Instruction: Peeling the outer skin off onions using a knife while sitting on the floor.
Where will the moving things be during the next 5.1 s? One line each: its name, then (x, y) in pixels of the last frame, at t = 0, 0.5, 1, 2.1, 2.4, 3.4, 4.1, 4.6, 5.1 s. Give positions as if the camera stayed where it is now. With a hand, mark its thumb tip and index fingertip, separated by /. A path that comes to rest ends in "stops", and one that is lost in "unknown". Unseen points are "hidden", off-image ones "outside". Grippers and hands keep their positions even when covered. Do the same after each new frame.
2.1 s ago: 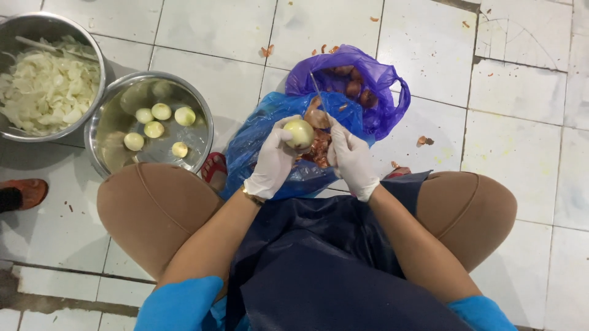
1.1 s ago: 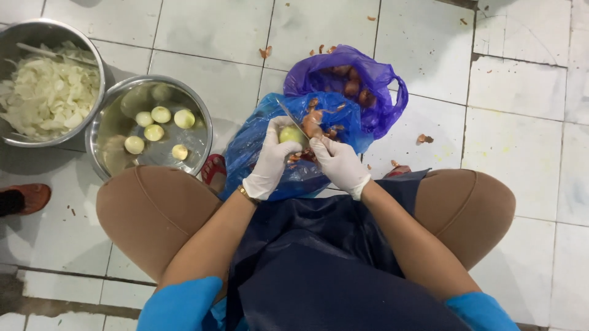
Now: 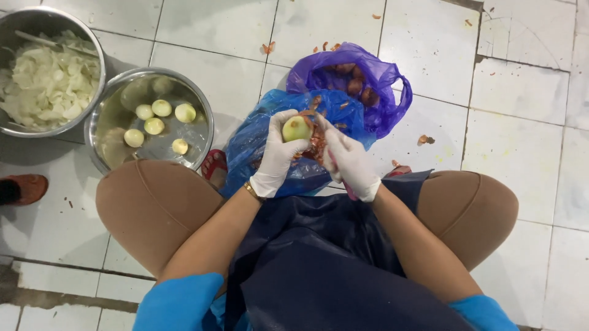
pink-handled knife: (324, 143) (310, 131) (328, 115) (312, 123) (315, 126) (321, 126) (323, 128) (324, 122) (326, 134)
pale yellow-green onion: (296, 131) (294, 133) (296, 130) (301, 134) (305, 132) (312, 139) (312, 138) (313, 134) (310, 133)
left hand: (313, 144)/(294, 114) (311, 145)/(287, 119) (300, 148)/(296, 112) (307, 148)/(303, 116) (309, 146)/(305, 117) (308, 140)/(313, 126) (311, 122)/(318, 115) (313, 121)/(311, 118) (309, 118)/(311, 114)
right hand: (331, 131)/(319, 118) (310, 141)/(309, 119) (338, 124)/(330, 118) (320, 132)/(314, 116) (322, 135)/(318, 119) (328, 135)/(323, 128) (328, 130)/(323, 125) (330, 131)/(325, 124) (325, 120)/(323, 158)

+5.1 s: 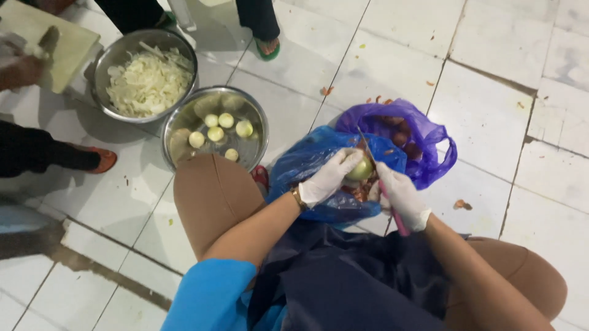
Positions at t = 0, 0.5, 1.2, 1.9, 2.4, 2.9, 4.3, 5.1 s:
pink-handled knife: (376, 170) (377, 177) (378, 169) (388, 160) (367, 161) (368, 155) (376, 167) (363, 159)
pale yellow-green onion: (360, 167) (360, 171) (356, 161) (356, 155) (354, 152) (354, 150) (349, 151) (349, 156)
left hand: (363, 153)/(362, 151) (366, 168)/(364, 158) (356, 162)/(358, 145) (354, 155)/(359, 138) (354, 163)/(358, 136) (365, 163)/(359, 140) (350, 155)/(349, 135) (357, 158)/(350, 143)
right hand: (378, 157)/(369, 192) (382, 169)/(373, 192) (384, 161)/(366, 170) (396, 160)/(390, 146) (370, 177)/(375, 143) (375, 169)/(376, 144) (381, 171)/(379, 148) (369, 172)/(368, 146)

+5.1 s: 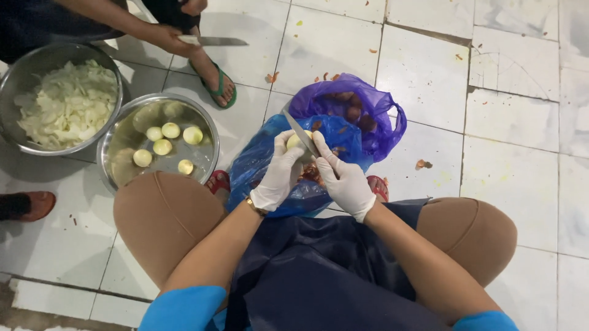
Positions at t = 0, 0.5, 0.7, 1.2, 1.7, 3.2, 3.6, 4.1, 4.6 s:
pink-handled knife: (311, 147) (339, 136) (328, 144) (312, 146) (328, 138) (324, 165) (299, 159) (291, 162) (305, 151)
pale yellow-green onion: (299, 145) (285, 142) (273, 142) (296, 157) (298, 160) (310, 169) (296, 159) (287, 156) (279, 159)
left hand: (307, 147)/(298, 132) (269, 128)/(295, 126) (256, 128)/(288, 130) (284, 135)/(306, 150) (299, 148)/(304, 145) (301, 146)/(314, 153) (296, 145)/(301, 148) (279, 145)/(284, 145) (270, 137)/(275, 149)
right hand: (319, 160)/(314, 134) (346, 142)/(343, 129) (335, 152)/(330, 140) (301, 169)/(311, 137) (318, 157)/(315, 146) (320, 174)/(321, 158) (306, 177)/(306, 147) (298, 175)/(301, 144) (307, 163)/(306, 141)

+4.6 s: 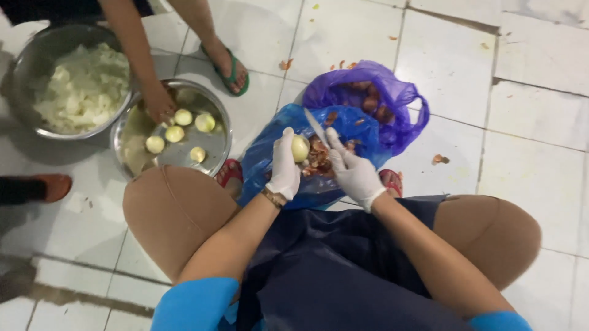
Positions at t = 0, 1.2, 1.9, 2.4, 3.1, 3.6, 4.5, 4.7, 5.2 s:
pink-handled knife: (325, 141) (345, 143) (369, 146) (350, 146) (322, 167) (323, 156) (321, 154) (324, 150) (334, 151)
pale yellow-green onion: (298, 148) (219, 160) stops
brown-skinned onion: hidden hidden hidden (314, 104) (314, 154) (315, 144) (317, 146) (322, 148) (319, 159)
left hand: (289, 125)/(293, 137) (312, 81)/(316, 79) (336, 78)/(333, 65) (305, 88)/(307, 81) (301, 148)/(307, 150) (300, 132)/(304, 138) (307, 127)/(308, 132) (311, 130)/(316, 136) (316, 140)/(321, 142)
right hand: (327, 154)/(327, 131) (344, 159)/(349, 143) (363, 169)/(376, 137) (357, 164)/(364, 130) (326, 181)/(337, 142) (328, 170)/(339, 132) (326, 169)/(329, 134) (328, 163)/(331, 136) (340, 147)/(339, 156)

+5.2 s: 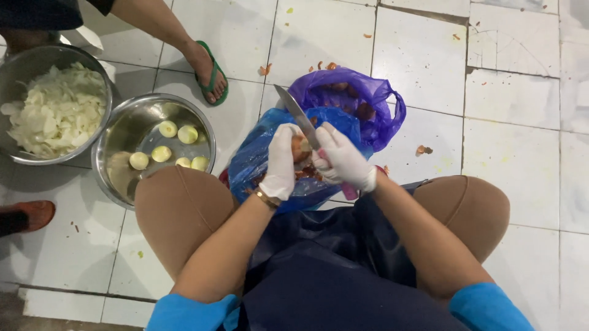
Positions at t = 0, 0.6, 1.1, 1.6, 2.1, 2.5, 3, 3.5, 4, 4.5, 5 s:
pink-handled knife: (312, 136) (347, 165) (335, 143) (322, 120) (334, 85) (336, 87) (357, 109) (304, 132) (319, 106) (310, 131) (314, 131)
brown-skinned onion: (299, 147) hidden hidden hidden hidden hidden (286, 134) (292, 121) (298, 124) (300, 127) (305, 131)
blue plastic bag of peels: (294, 159) (293, 155) (294, 158) (297, 155) (303, 152) (302, 153) (299, 148) stops
left hand: (295, 128)/(300, 130) (300, 164)/(293, 171) (298, 184)/(288, 186) (275, 167)/(268, 164) (273, 172)/(256, 156) (264, 166)/(241, 148) (278, 114)/(287, 121) (277, 104)/(295, 98) (290, 104)/(299, 108) (283, 104)/(297, 111) (285, 106)/(309, 116)
right hand: (317, 132)/(318, 141) (330, 134)/(332, 146) (319, 151)/(329, 150) (320, 131)/(330, 97) (336, 92)/(341, 67) (339, 92)/(346, 63) (353, 84)/(340, 115) (317, 141)/(314, 110) (328, 120)/(324, 101) (314, 143)/(319, 109) (318, 143)/(322, 108)

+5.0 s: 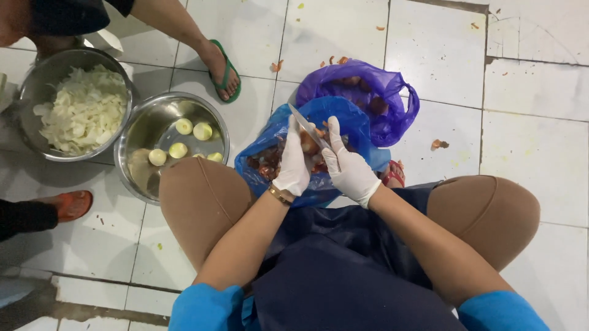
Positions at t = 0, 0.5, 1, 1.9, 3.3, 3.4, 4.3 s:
pink-handled knife: (320, 142) (322, 133) (327, 126) (316, 135) (314, 143) (316, 136) (320, 137)
left hand: (291, 117)/(315, 126) (311, 125)/(312, 120) (311, 117)/(311, 131) (295, 123)/(307, 117) (288, 116)/(311, 128) (304, 129)/(312, 123) (313, 145)/(315, 127)
right hand: (324, 154)/(328, 118) (326, 146)/(323, 134) (335, 132)/(329, 135) (330, 143)/(323, 123) (319, 150)/(313, 124) (324, 148)/(317, 122) (325, 148)/(320, 126)

